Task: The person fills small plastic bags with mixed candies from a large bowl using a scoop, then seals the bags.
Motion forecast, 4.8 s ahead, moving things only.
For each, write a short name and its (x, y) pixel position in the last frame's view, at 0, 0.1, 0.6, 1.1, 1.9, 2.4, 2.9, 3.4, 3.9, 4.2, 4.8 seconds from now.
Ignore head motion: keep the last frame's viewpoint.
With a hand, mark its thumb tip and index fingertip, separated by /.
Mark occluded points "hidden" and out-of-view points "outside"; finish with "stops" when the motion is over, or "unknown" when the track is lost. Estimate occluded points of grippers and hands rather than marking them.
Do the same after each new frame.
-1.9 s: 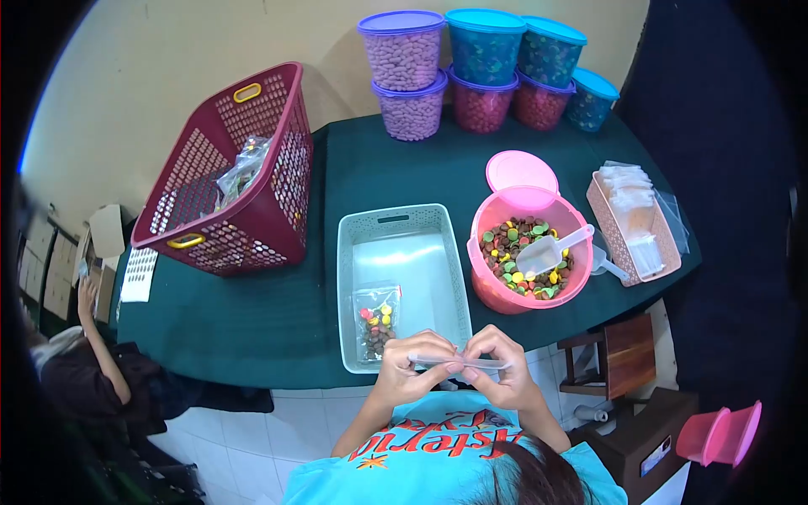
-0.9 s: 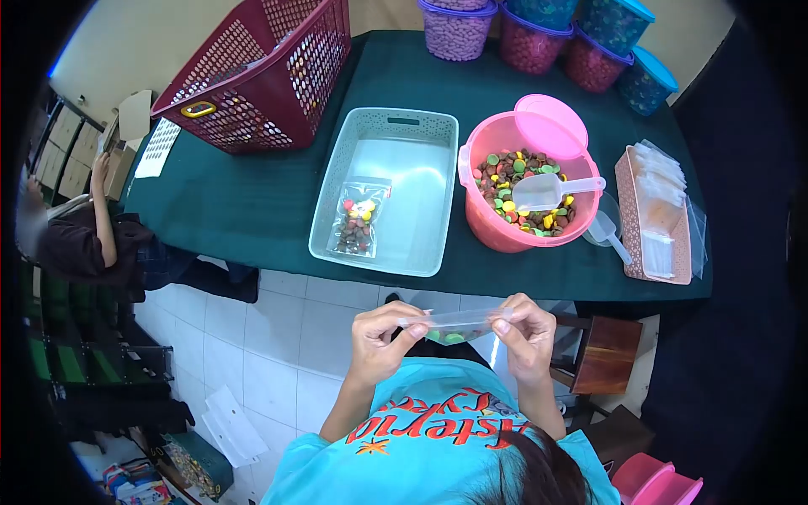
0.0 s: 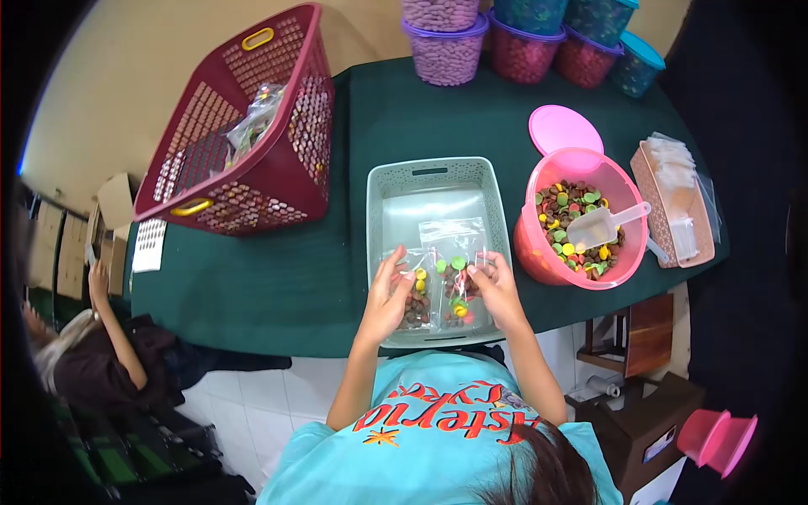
clear plastic zip bag: hidden hidden hidden hidden hidden hidden (687, 231) (701, 226) (713, 278) (702, 322) (654, 335)
left hand: (409, 275)/(403, 248) (417, 281)/(413, 252) (436, 305)/(430, 274) (562, 339)/(567, 319) (700, 291)/(701, 277) (679, 254)/(680, 224) (684, 241)/(687, 217) (695, 234)/(693, 230) (701, 288)/(704, 281) (684, 338)/(681, 335) (662, 368)/(650, 374)
right hand: (469, 267)/(475, 254) (466, 264)/(474, 252) (463, 292)/(483, 266) (567, 337)/(563, 319) (703, 314)/(705, 306) (700, 245)/(701, 231) (685, 239)/(685, 220) (709, 231)/(706, 225) (721, 276)/(722, 270) (711, 318)/(719, 306) (660, 373)/(668, 346)

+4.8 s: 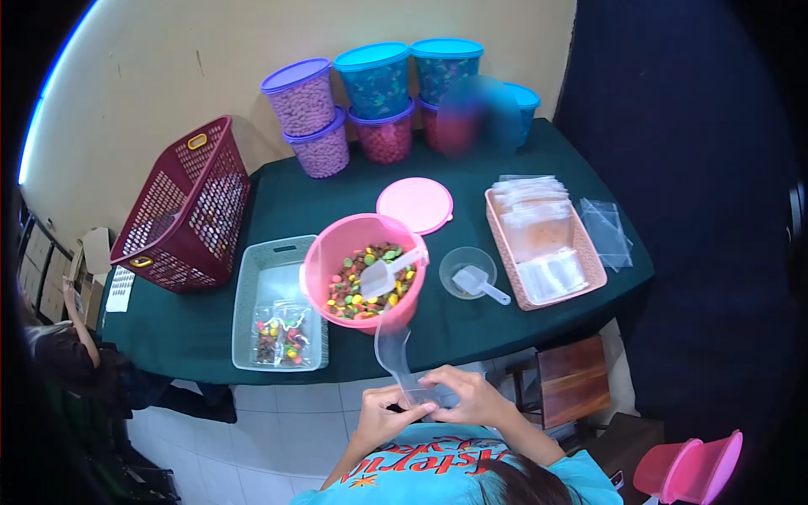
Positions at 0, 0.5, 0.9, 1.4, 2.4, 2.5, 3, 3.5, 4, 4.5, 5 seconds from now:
clear plastic zip bag: (404, 369) (292, 343) (333, 317) (341, 306) (357, 283) (355, 284) (359, 310) (312, 317) (307, 304) stops
large translucent plastic scoop: (384, 275) (384, 275) (384, 275) (384, 275) (384, 275) (384, 275) (384, 275) (380, 278) (369, 258) (351, 282) (377, 304)
left hand: (432, 406)/(415, 411) (327, 374)/(308, 380) (284, 322)/(266, 301) (297, 317)/(299, 310) (370, 314)/(349, 255) (370, 318)/(349, 259) (373, 333)/(359, 280) (325, 337)/(305, 294) (312, 330)/(305, 282) (308, 326)/(304, 280) (322, 334)/(304, 282)
right hand: (426, 411)/(427, 382) (339, 351)/(324, 336) (383, 319)/(373, 302) (393, 298)/(388, 288) (382, 278)/(386, 269) (375, 295)/(383, 276) (375, 324)/(368, 317) (378, 271)/(380, 250) (371, 244)/(367, 232) (355, 263)/(345, 251) (377, 282)/(367, 279)

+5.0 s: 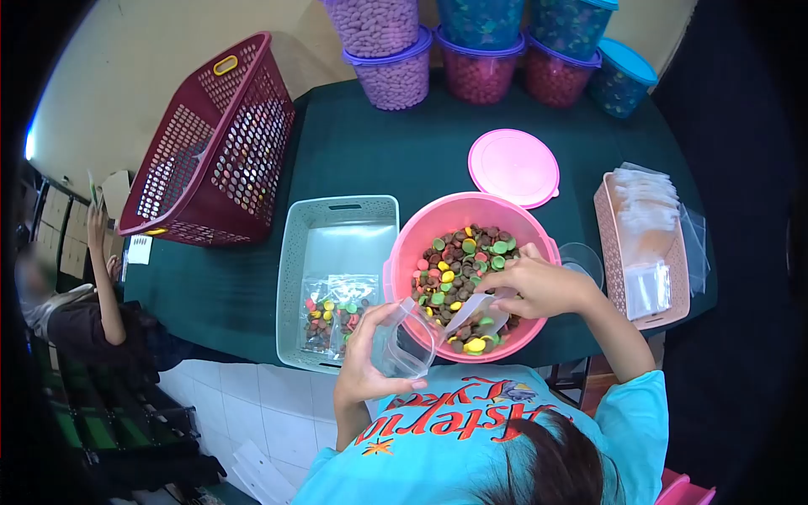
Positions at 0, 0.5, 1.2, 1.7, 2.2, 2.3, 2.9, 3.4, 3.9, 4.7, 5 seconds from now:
clear plastic zip bag: (404, 343) (408, 358) (424, 338) (401, 345) (395, 351) (392, 351) (400, 352) (401, 369) (422, 345) (419, 323) (428, 331)
large translucent plastic scoop: (478, 316) (472, 307) (470, 275) (485, 262) (472, 258) (479, 267) (481, 284) (473, 292) (477, 264) (495, 266) (483, 262)
left hand: (425, 386)/(398, 306) (434, 387)/(394, 319) (454, 357)/(414, 298) (435, 362)/(391, 298) (424, 366)/(389, 302) (422, 368)/(388, 303) (423, 374)/(389, 305) (429, 386)/(393, 327) (456, 362)/(410, 303) (462, 342)/(400, 275) (473, 342)/(401, 282)
right hand: (497, 306)/(481, 295) (490, 289)/(495, 294) (508, 258)/(518, 254) (523, 261)/(529, 249) (500, 262)/(481, 241) (503, 268)/(489, 252) (504, 282)/(494, 272) (488, 287)/(484, 285) (505, 241)/(507, 246) (515, 253)/(517, 249) (478, 333)/(481, 322)

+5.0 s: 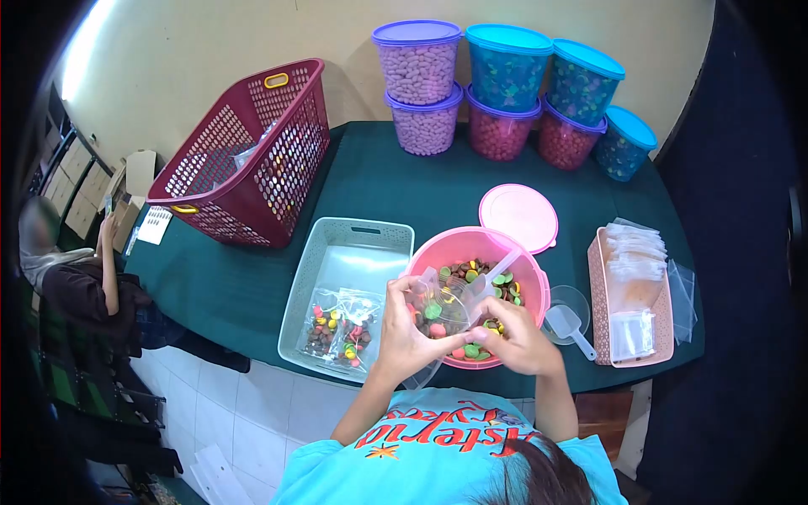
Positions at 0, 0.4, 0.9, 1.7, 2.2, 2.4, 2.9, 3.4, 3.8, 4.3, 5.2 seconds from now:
clear plastic zip bag: (434, 323) (461, 345) (464, 339) (464, 353) (470, 371) (477, 376) (501, 390) (442, 400) (341, 352) (358, 332) (366, 347)
left hand: (471, 339)/(417, 280) (449, 339)/(449, 311) (448, 304)/(452, 297) (461, 314)/(465, 310) (466, 343)/(466, 333) (462, 349)/(462, 343) (473, 360)/(480, 358) (396, 379)/(409, 372) (331, 345)/(324, 317) (374, 321)/(362, 298) (440, 389)/(439, 386)
right hand: (477, 327)/(479, 322) (497, 323)/(493, 317) (491, 305)/(488, 309) (471, 315)/(473, 310) (485, 341)/(483, 336) (501, 345)/(502, 340) (532, 354)/(529, 354) (460, 383)/(456, 358) (364, 363)/(365, 339) (375, 367)/(383, 345) (470, 443)/(484, 422)

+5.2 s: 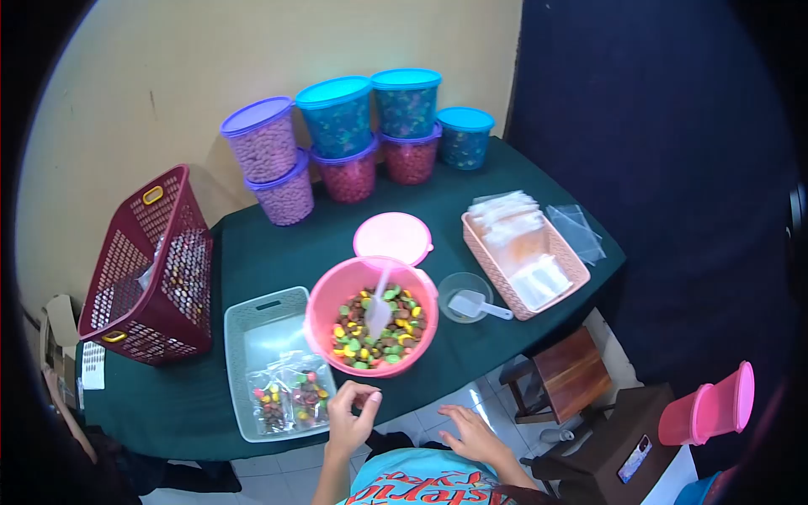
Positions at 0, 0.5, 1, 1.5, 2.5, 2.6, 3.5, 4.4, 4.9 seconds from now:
clear plastic zip bag: hidden hidden (554, 270) (549, 267) (501, 331) (489, 340) (362, 368) (368, 356) (398, 346)
left hand: (377, 395)/(375, 394) (512, 385)/(510, 381) (541, 286)/(538, 265) (532, 287)/(530, 261) (469, 364)/(463, 367) (452, 376)/(446, 380) (386, 400)/(364, 333) (411, 370)/(370, 330) (358, 388)/(356, 383)
right hand: (442, 434)/(442, 412) (542, 402)/(543, 383) (558, 285)/(555, 273) (549, 289)/(548, 279) (530, 318)/(513, 319) (524, 329)/(504, 329) (370, 381)/(386, 375) (395, 374)/(385, 365) (438, 325)/(431, 327)

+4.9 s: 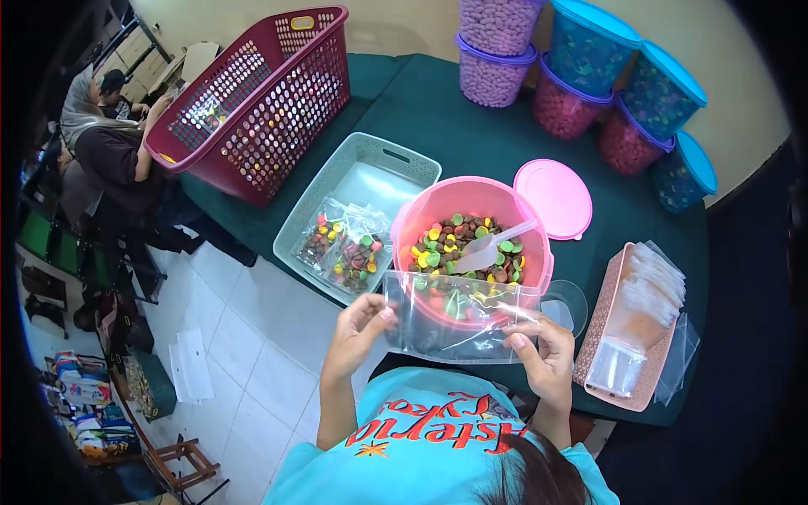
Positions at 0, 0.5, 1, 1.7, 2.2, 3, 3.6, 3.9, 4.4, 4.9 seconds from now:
clear plastic zip bag: (460, 318) (451, 292) (418, 272) (380, 281) (377, 279) (375, 263) (379, 277) (393, 272) (399, 281) (376, 245)
large translucent plastic scoop: (486, 251) (486, 251) (486, 251) (480, 253) (468, 232) (456, 278) (458, 273) (467, 245) (432, 262) (488, 252)
left hand: (390, 311)/(395, 303) (370, 275)/(344, 245) (437, 332)/(460, 256) (389, 330)/(396, 250) (389, 323)/(395, 249) (382, 303)/(398, 233) (392, 322)/(388, 245) (407, 317)/(392, 241) (419, 329)/(410, 239) (384, 266)/(371, 210)
right hand: (511, 338)/(505, 331) (498, 321)/(495, 321) (442, 309)/(445, 304) (483, 263)/(499, 240) (487, 247)/(486, 221) (486, 278)/(465, 255) (481, 265)/(469, 260) (497, 228)/(484, 229) (454, 295)/(454, 268) (515, 269)/(514, 239)

